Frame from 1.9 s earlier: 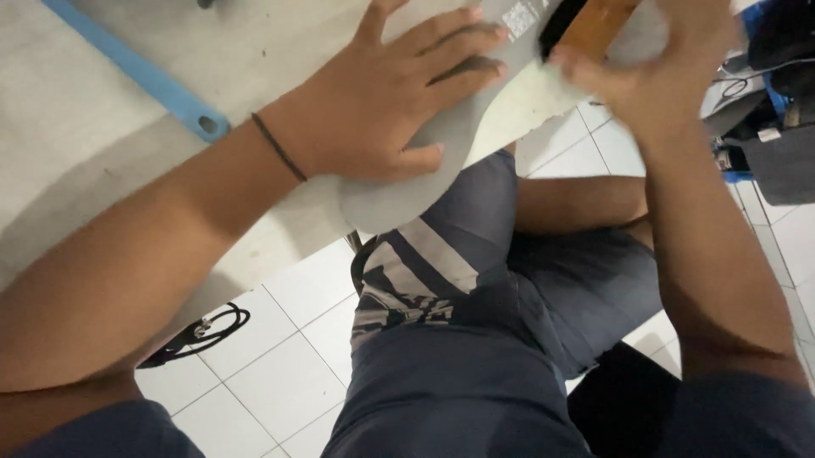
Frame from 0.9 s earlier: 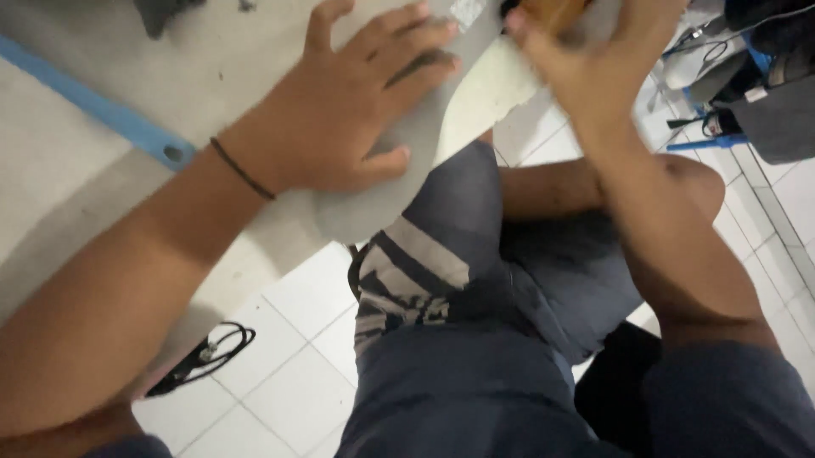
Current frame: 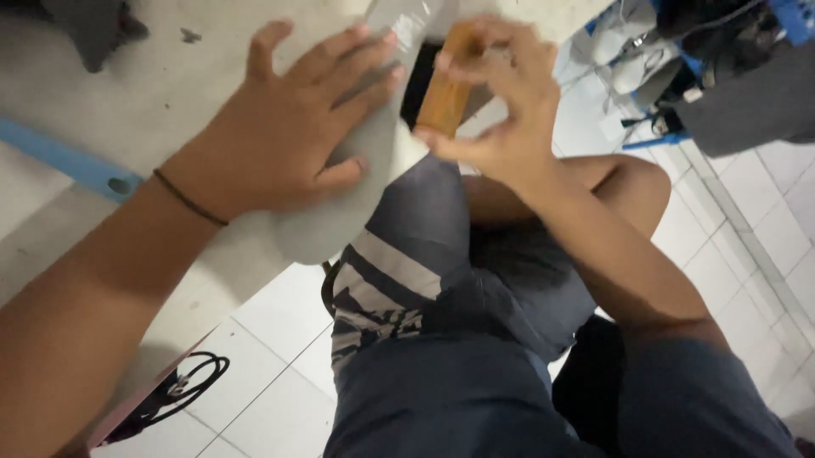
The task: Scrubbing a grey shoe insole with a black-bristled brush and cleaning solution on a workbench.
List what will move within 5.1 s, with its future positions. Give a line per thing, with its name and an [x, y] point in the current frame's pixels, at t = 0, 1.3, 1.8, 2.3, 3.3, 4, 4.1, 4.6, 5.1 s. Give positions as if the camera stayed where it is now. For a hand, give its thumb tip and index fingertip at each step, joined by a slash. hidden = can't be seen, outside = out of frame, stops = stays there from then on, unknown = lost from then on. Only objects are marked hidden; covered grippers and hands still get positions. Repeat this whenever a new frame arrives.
wooden brush with black bristles: [441, 84] [399, 79] [346, 228] [392, 102] [383, 156] [325, 247] [370, 186] [358, 196] [354, 206]
grey shoe insole: [371, 125] [342, 75] [340, 66] [347, 74] [348, 73] [342, 75] [340, 77] [341, 77] [338, 85]
left hand: [363, 170]/[396, 86] [345, 107]/[366, 31] [342, 104]/[355, 29] [342, 103]/[358, 31] [339, 100]/[358, 30] [342, 99]/[359, 27] [341, 100]/[359, 31] [350, 102]/[359, 29] [363, 110]/[361, 30]
right hand: [403, 170]/[427, 101] [358, 140]/[388, 95] [329, 260]/[345, 194] [356, 149]/[392, 96] [344, 187]/[379, 138] [291, 281]/[319, 226] [331, 212]/[367, 163] [322, 235]/[350, 182] [318, 243]/[350, 197]

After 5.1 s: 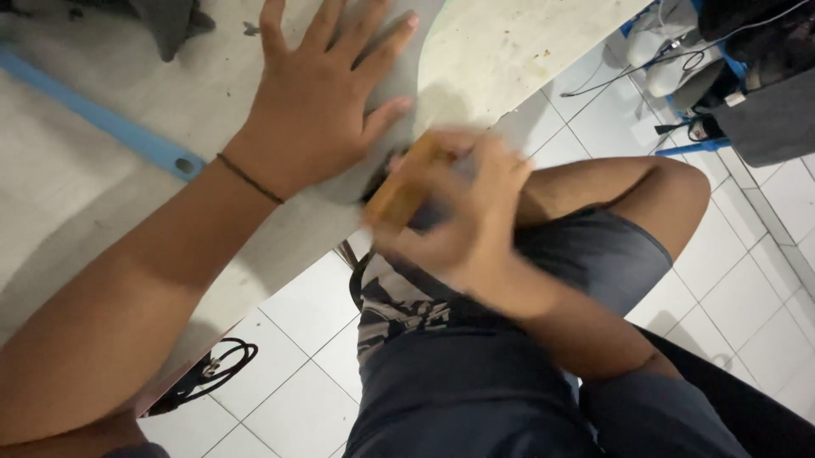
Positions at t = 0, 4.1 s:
wooden brush with black bristles: [400, 188] [447, 37]
right hand: [363, 223]/[398, 180] [411, 88]/[491, 28]

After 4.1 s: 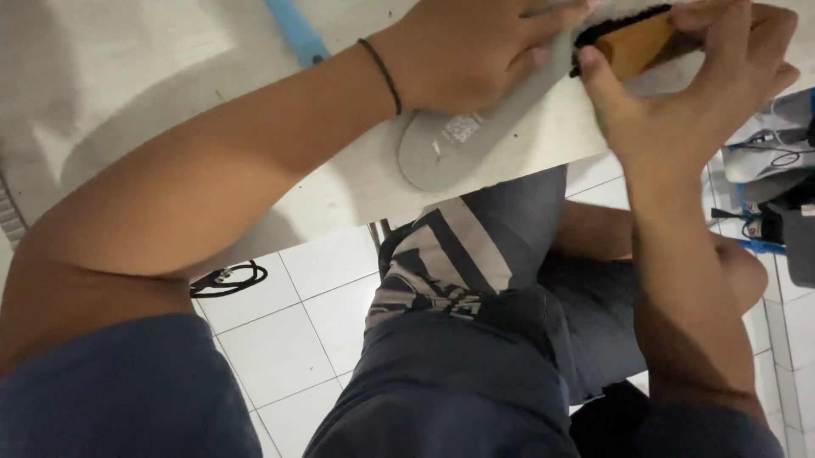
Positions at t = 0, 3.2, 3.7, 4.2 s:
wooden brush with black bristles: [628, 41] [642, 72] [644, 67] [644, 63]
right hand: [562, 79]/[679, 48] [586, 88]/[667, 85] [568, 83]/[655, 72] [578, 79]/[671, 47]

